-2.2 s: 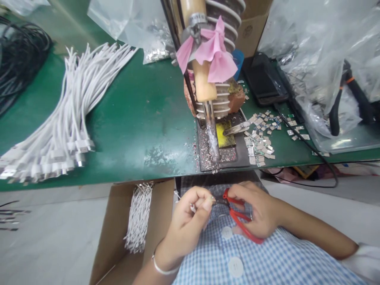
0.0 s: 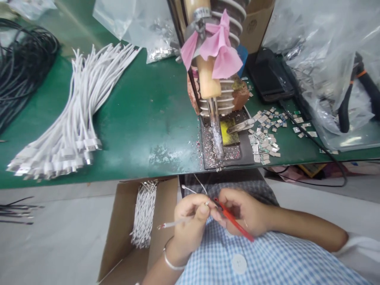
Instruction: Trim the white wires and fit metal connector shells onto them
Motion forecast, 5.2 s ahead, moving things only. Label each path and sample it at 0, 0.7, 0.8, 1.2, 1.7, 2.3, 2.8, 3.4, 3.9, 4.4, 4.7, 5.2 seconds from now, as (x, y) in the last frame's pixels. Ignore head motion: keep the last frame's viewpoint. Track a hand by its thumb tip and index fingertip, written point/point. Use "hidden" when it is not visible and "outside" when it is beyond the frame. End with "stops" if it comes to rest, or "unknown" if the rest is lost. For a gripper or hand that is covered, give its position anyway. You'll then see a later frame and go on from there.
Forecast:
red-handled scissors: (228, 215) (230, 206) (230, 205) (230, 202) (232, 203) (231, 206) (231, 208) (233, 205) (234, 205) (234, 204) (232, 210) (239, 210)
short white wire: (183, 219) (188, 218) (188, 218) (189, 218) (192, 220) (190, 218) (188, 219) (191, 219) (193, 219) (193, 222) (192, 222) (192, 218)
left hand: (206, 207)/(214, 208) (204, 200)/(212, 206) (204, 200)/(213, 205) (206, 200)/(213, 207) (209, 203)/(213, 209) (211, 207)/(212, 208) (209, 202)/(212, 205) (209, 204)/(212, 211) (213, 206)/(216, 210) (213, 208)/(215, 211) (212, 214)/(216, 212) (211, 207)/(215, 206)
right hand: (221, 229)/(226, 214) (224, 207)/(234, 207) (226, 205)/(233, 206) (227, 200)/(232, 205) (229, 202)/(235, 205) (226, 206)/(236, 211) (225, 211)/(237, 210) (229, 203)/(238, 208) (233, 203)/(241, 208) (230, 204)/(237, 208) (224, 213)/(237, 213) (230, 215)/(241, 210)

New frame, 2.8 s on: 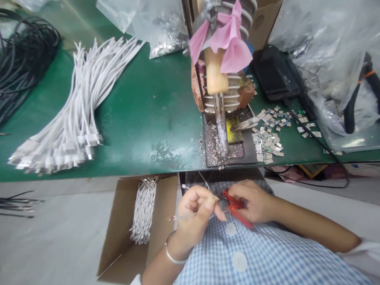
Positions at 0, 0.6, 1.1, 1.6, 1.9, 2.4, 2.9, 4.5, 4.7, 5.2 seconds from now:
red-handled scissors: (232, 206) (234, 203) (236, 203) (236, 202) (233, 208) (240, 209) (237, 203) (328, 179) (314, 184) (283, 194)
short white wire: (190, 215) (193, 216) (195, 216) (195, 219) (194, 219) (194, 215) (195, 215) (198, 213) (198, 214) (209, 204)
left hand: (211, 200)/(214, 202) (211, 201)/(214, 208) (215, 203)/(218, 208) (215, 205)/(217, 209) (214, 211)/(218, 209) (213, 204)/(217, 203) (215, 205)/(219, 206) (215, 200)/(220, 205) (216, 200)/(221, 207) (228, 198)/(229, 207)
right hand: (226, 209)/(238, 208) (231, 201)/(240, 206) (235, 201)/(242, 206) (231, 202)/(238, 206) (226, 211)/(238, 211) (231, 213)/(242, 208) (233, 200)/(242, 206) (296, 214)/(286, 202) unknown

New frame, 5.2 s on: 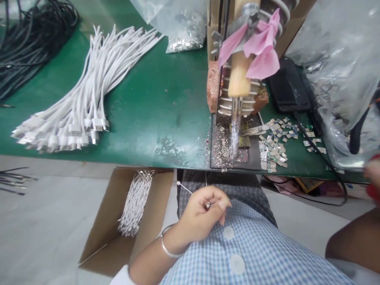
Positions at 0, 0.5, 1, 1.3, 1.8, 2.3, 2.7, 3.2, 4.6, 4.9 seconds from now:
red-handled scissors: (283, 203) (253, 209) (257, 209) (256, 217) (262, 212) (259, 208) (245, 202) (241, 205) (236, 203) (237, 204)
short white wire: (208, 205) (226, 208) (228, 204) (219, 203) (223, 209) (213, 199) (211, 204) stops
left hand: (228, 201)/(227, 210) (234, 210)/(228, 221) (228, 200)/(224, 208) (229, 204)/(230, 202) (232, 214)/(230, 213) (224, 200)/(227, 198) (222, 202)/(223, 208) (224, 203)/(224, 210) (219, 202)/(224, 209) (219, 202)/(226, 210)

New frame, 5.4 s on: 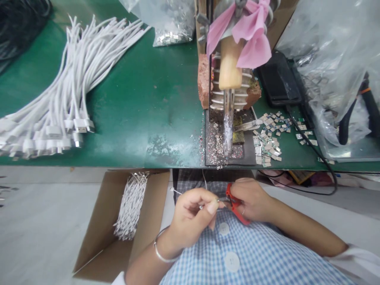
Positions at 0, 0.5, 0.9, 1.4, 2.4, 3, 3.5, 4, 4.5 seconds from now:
left hand: (218, 203)/(225, 210) (214, 201)/(221, 201) (216, 201)/(221, 205) (217, 203)/(221, 211) (210, 200)/(216, 203) (212, 197)/(217, 207) (211, 200)/(217, 207) (214, 202)/(218, 206) (216, 202)/(219, 207)
right hand: (226, 198)/(241, 206) (217, 212)/(238, 209) (224, 197)/(240, 204) (225, 198)/(239, 206) (219, 210)/(238, 206) (223, 195)/(235, 201) (219, 211)/(234, 204) (218, 204)/(235, 206) (222, 200)/(236, 207)

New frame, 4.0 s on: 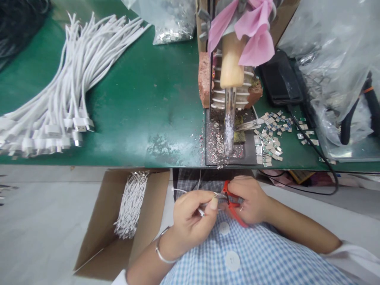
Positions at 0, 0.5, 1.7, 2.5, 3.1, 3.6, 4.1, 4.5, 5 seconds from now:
red-handled scissors: (231, 200) (230, 203) (231, 201) (236, 210) (263, 206) (318, 161) (379, 112) stops
short white wire: (202, 211) (203, 211) (204, 208) (205, 208) (205, 209) (206, 207) (211, 195) (211, 195) (211, 198)
left hand: (215, 202)/(218, 206) (217, 202)/(219, 207) (217, 202)/(220, 206) (221, 207)/(230, 208) (216, 204)/(225, 206) (216, 201)/(223, 207) (220, 196)/(218, 198) (220, 196)/(216, 198) (218, 197)/(216, 200)
right hand: (219, 204)/(236, 205) (222, 200)/(236, 207) (223, 199)/(238, 205) (216, 217)/(228, 217) (247, 210)/(251, 211) unknown

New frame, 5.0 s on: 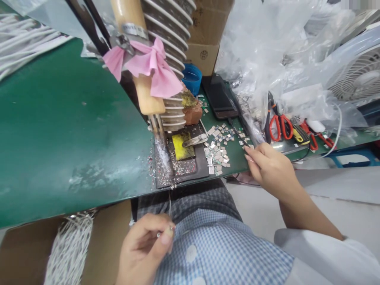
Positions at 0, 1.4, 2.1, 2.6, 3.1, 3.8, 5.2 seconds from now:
short white wire: (163, 234) (157, 238) (145, 225) (144, 213) (144, 207) (139, 203) (144, 210)
small metal connector shell: (245, 148) (181, 219) (176, 205) (175, 195) (175, 189) (173, 187) (175, 190)
left hand: (170, 229)/(170, 233) (174, 229)/(174, 240) (167, 213)/(163, 225) (169, 202)/(165, 210) (170, 196)/(166, 204) (170, 195)/(164, 201) (171, 197)/(167, 209)
right hand: (248, 155)/(243, 149) (186, 214)/(186, 221) (195, 220)/(193, 226) (189, 204)/(184, 213) (190, 198)/(185, 208) (188, 195)/(182, 205) (186, 197)/(181, 207)

